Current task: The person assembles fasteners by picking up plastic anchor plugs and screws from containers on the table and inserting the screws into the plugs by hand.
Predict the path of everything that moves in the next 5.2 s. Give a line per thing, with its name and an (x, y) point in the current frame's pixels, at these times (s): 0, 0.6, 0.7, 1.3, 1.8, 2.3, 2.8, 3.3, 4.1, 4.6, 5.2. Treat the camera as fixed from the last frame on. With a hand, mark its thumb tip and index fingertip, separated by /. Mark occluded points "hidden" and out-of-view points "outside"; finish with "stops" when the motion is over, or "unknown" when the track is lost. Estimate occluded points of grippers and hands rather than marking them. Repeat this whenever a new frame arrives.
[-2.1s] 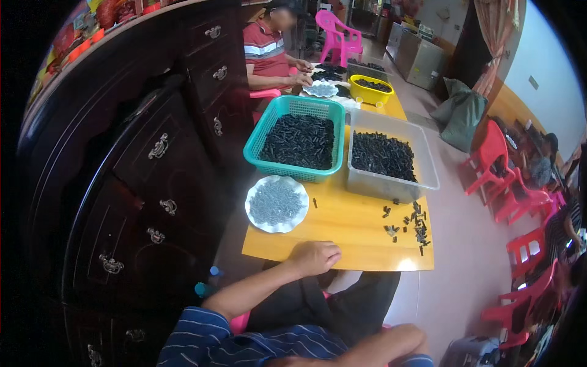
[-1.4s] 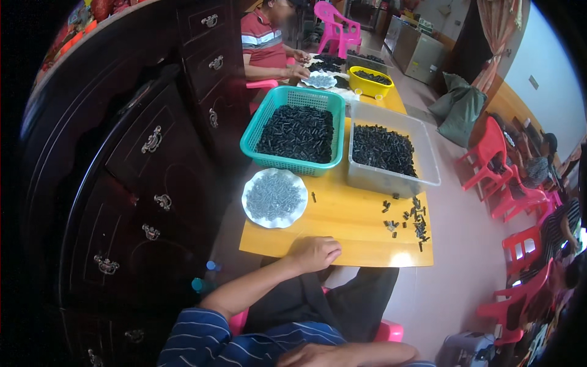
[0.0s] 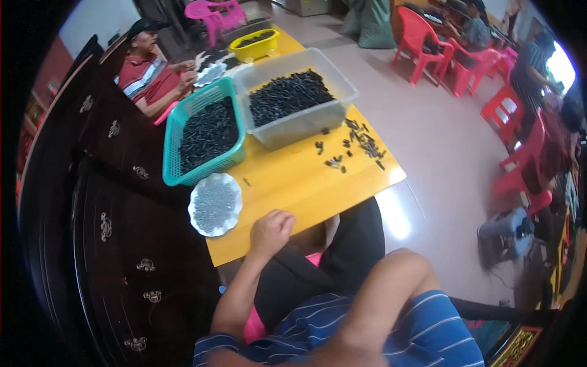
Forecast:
small black plastic plug: hidden hidden hidden (314, 173) (324, 187) hidden hidden hidden hidden hidden hidden
left hand: (290, 217)/(290, 215) (308, 182)/(307, 175) (315, 174)/(315, 166) (312, 175)/(312, 171) (318, 182)/(319, 176) (328, 170)/(328, 167) (320, 169)/(318, 166) (306, 200)/(305, 196) (304, 198)/(301, 199) (310, 200)/(309, 206) (310, 202)/(310, 204)

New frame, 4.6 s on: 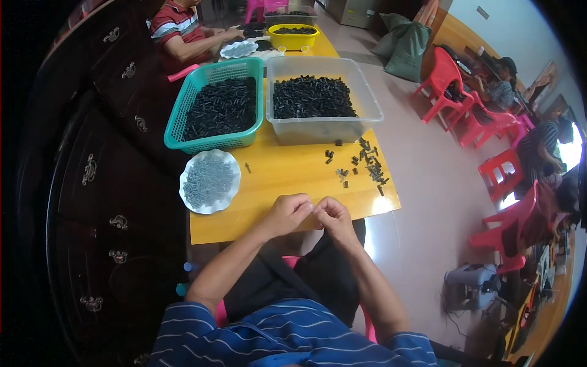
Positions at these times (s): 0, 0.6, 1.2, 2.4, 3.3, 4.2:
left hand: (311, 203)/(307, 209) (309, 205)/(308, 207) (303, 199)/(301, 200) (322, 201)/(320, 201) (333, 207)/(331, 205) (334, 209)/(333, 205)
right hand: (316, 207)/(316, 211) (315, 205)/(316, 209) (355, 181)/(356, 183) (344, 204)/(340, 198) (346, 207)/(344, 204) (345, 210)/(337, 211)

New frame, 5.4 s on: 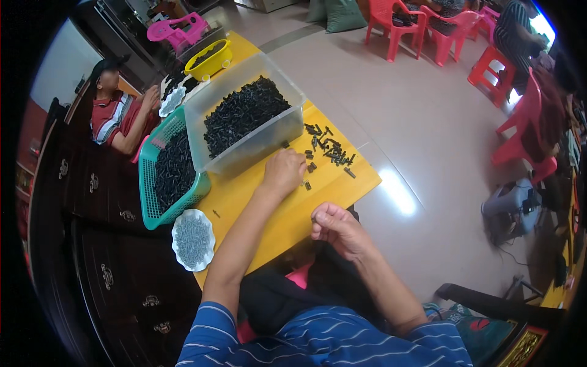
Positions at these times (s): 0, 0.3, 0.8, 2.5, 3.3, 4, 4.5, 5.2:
small black plastic plug: (314, 218) (313, 218) (311, 218) (302, 221) (300, 224) (303, 223) hidden hidden
small silver screw: hidden hidden (279, 192) (293, 220) hidden hidden hidden hidden
left hand: (303, 163)/(302, 162) (304, 162)/(301, 160) (277, 189)/(278, 184) (288, 220)/(291, 208) (291, 219)/(295, 214) (304, 227)/(302, 213) (309, 232)/(309, 217) (176, 180)/(167, 167)
right hand: (320, 210)/(316, 215) (319, 210)/(316, 215) (317, 214)/(313, 214) (311, 218)/(308, 218) (306, 221)/(301, 220) (313, 215)/(302, 218) (312, 220)/(303, 220) (305, 226)/(305, 238)

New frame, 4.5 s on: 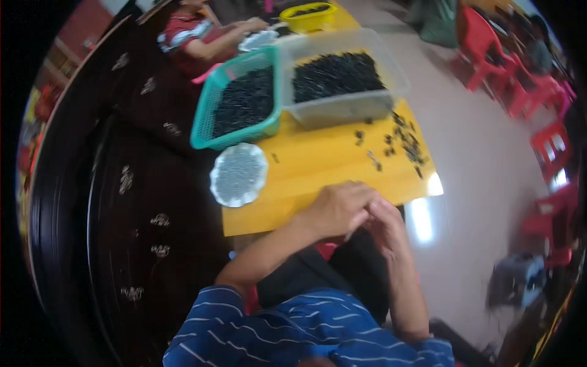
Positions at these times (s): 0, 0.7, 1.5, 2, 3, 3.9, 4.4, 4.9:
handful of black plastic plugs: hidden hidden hidden hidden hidden hidden (332, 83) (321, 56)
left hand: (368, 209)/(376, 195) (255, 106)/(252, 90) (339, 110)/(328, 77) (335, 111)/(330, 86) (323, 98)/(315, 84) (338, 103)/(330, 93) (339, 84)/(327, 82) (333, 56)/(322, 57)
right hand: (375, 199)/(364, 196) (369, 202)/(361, 214) (362, 207)/(353, 214) (360, 206)/(350, 213) stops

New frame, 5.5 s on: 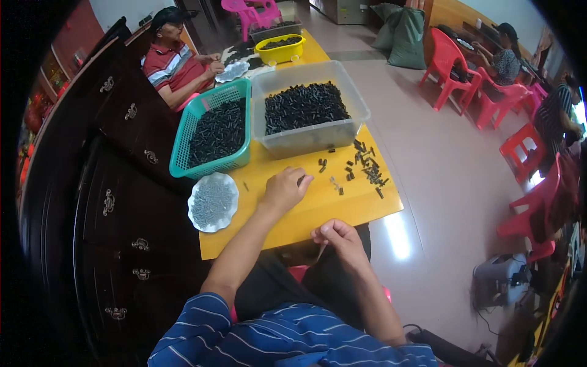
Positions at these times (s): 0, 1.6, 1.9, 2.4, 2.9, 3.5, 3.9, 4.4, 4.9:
handful of black plastic plugs: (301, 181) (300, 187) (310, 183) (313, 185) (310, 179) (308, 190) stops
left hand: (309, 177)/(302, 175) (286, 173)/(283, 161) (304, 172)/(300, 160) (300, 172)/(302, 161) (297, 180)/(301, 166) (294, 194)/(302, 177) (283, 173)/(284, 157) (293, 173)/(298, 155) (287, 171)/(294, 156)

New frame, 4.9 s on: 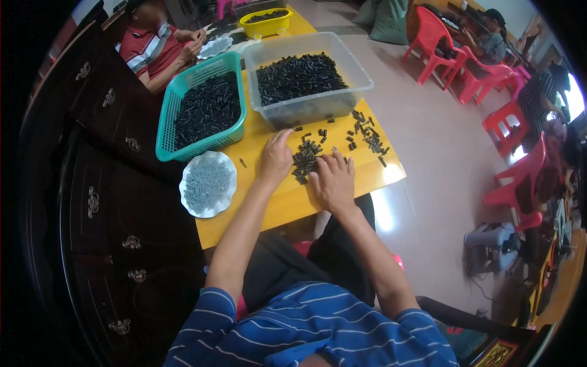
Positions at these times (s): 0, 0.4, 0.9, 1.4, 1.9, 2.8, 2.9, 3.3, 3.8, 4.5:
small black plastic plug: hidden hidden (281, 153) (281, 153) (281, 148) (354, 181) (356, 181) (361, 179) (358, 177) (337, 188)
small silver screw: hidden hidden hidden hidden hidden hidden hidden hidden (339, 152) (335, 182)
left hand: (284, 143)/(290, 128) (286, 142)/(292, 126) (279, 158)/(283, 142) (279, 156)/(280, 141) (281, 150)/(282, 137) (337, 152)/(340, 145) (337, 155)/(340, 150) (340, 156)/(339, 153) (336, 152)/(334, 150) (330, 182)/(331, 177)
right hand: (313, 172)/(320, 155) (305, 168)/(314, 146) (335, 191)/(334, 182) (321, 201)/(318, 196) (326, 198)/(320, 196) (362, 176)/(361, 180) (364, 176)/(361, 178) (372, 174)/(364, 176) (366, 175)/(358, 174) (343, 188)/(338, 182)

